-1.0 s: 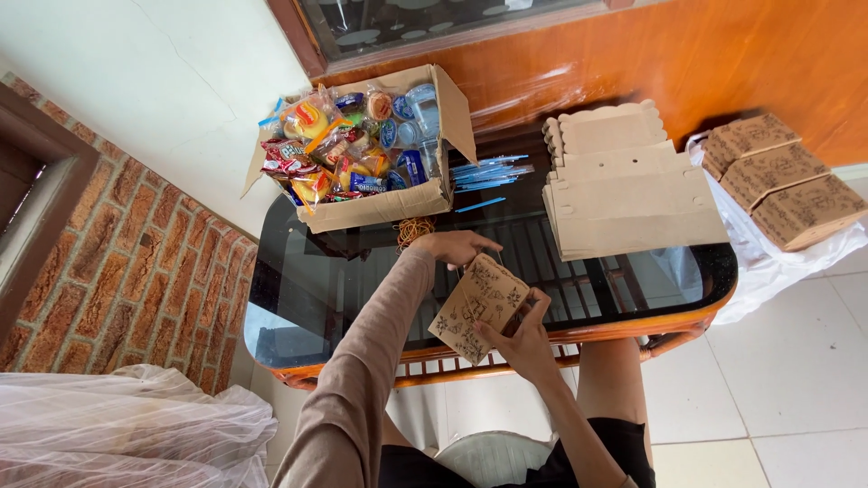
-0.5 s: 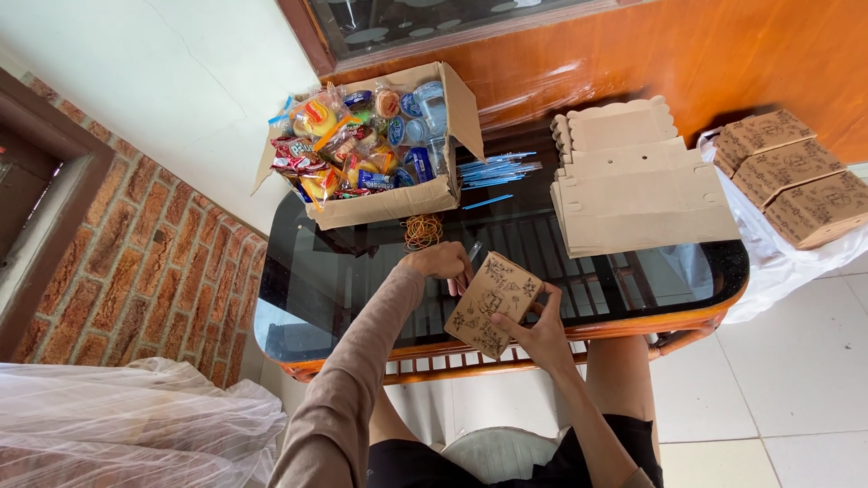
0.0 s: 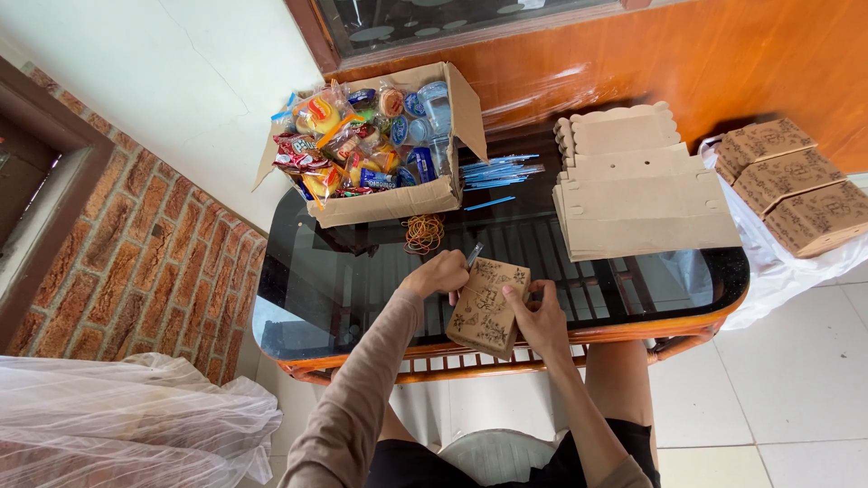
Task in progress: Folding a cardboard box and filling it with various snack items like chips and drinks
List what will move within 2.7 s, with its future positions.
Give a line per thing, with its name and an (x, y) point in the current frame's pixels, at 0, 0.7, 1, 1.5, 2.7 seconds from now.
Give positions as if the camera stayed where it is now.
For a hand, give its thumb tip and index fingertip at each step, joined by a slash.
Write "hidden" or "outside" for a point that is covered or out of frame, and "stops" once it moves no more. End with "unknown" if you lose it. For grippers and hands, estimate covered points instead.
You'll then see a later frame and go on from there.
small brown printed cardboard box: (488, 308) (488, 310) (485, 306) (489, 301) (440, 311)
left hand: (458, 282)/(460, 295) (457, 276)/(470, 276) (471, 329)/(453, 308) (487, 347)/(463, 302) (414, 325)/(388, 301)
right hand: (501, 288)/(525, 290) (510, 279)/(522, 282) (514, 280)/(529, 289) (511, 288)/(536, 295) (463, 311)/(469, 281)

